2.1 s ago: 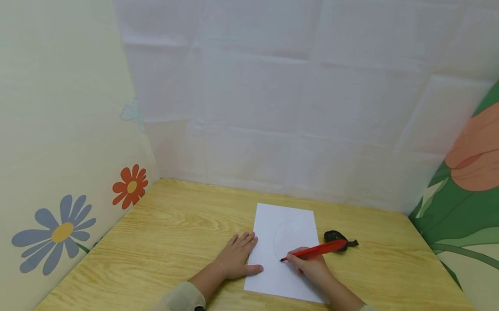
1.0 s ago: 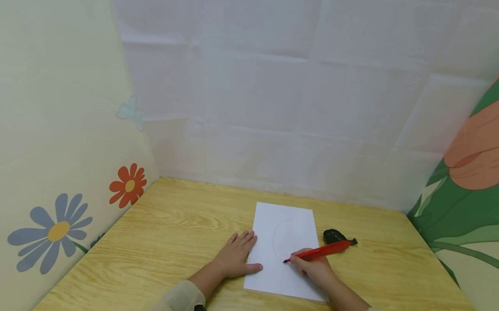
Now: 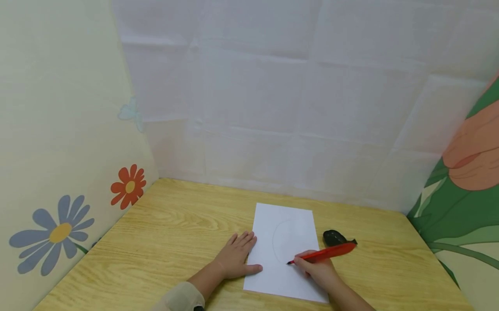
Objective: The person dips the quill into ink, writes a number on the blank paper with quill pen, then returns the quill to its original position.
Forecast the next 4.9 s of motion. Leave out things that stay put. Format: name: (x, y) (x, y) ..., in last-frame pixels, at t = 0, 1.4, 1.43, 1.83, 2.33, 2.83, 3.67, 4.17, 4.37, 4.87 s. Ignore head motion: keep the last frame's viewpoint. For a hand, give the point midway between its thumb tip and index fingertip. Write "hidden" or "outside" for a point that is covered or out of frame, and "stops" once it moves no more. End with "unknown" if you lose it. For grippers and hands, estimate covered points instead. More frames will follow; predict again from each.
red feather quill pen: (324, 253) (331, 253) (331, 253) (332, 252) (333, 250) (333, 248) (333, 242) (332, 239) stops
right hand: (286, 258) (292, 256) (292, 257) (294, 255) (296, 252) (296, 251) (296, 245) (296, 242) stops

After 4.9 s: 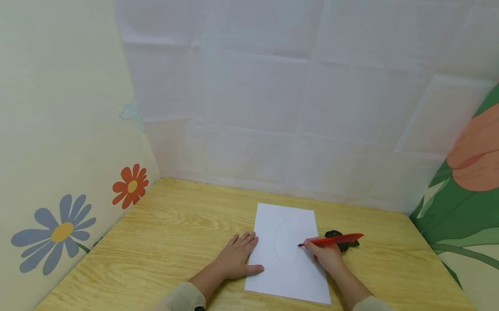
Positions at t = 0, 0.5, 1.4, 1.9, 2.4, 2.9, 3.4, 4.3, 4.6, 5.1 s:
red feather quill pen: (332, 240) (331, 239) (328, 235) (326, 234) (323, 232) (321, 230) (319, 229) (315, 227) stops
right hand: (297, 242) (297, 240) (295, 238) (293, 236) (291, 234) (289, 233) (287, 232) (283, 231) stops

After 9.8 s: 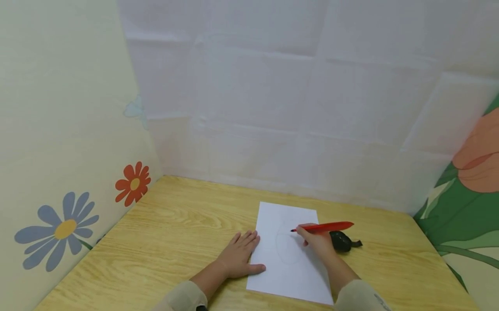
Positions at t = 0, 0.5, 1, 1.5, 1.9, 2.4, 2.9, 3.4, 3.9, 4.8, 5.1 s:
red feather quill pen: (324, 227) (332, 230) (340, 231) (352, 234) (361, 235) (372, 237) (381, 240) (388, 242) (390, 245) (382, 246) (378, 248)
right hand: (290, 228) (297, 228) (304, 229) (313, 230) (322, 230) (330, 231) (338, 235) (346, 241) stops

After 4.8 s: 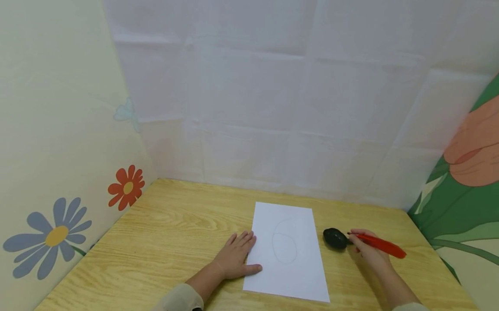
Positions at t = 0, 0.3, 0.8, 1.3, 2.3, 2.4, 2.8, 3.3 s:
red feather quill pen: (377, 243) (373, 245) (366, 248) (358, 266) (356, 276) stops
right hand: (340, 234) (339, 236) (340, 238) (345, 243) (343, 250) stops

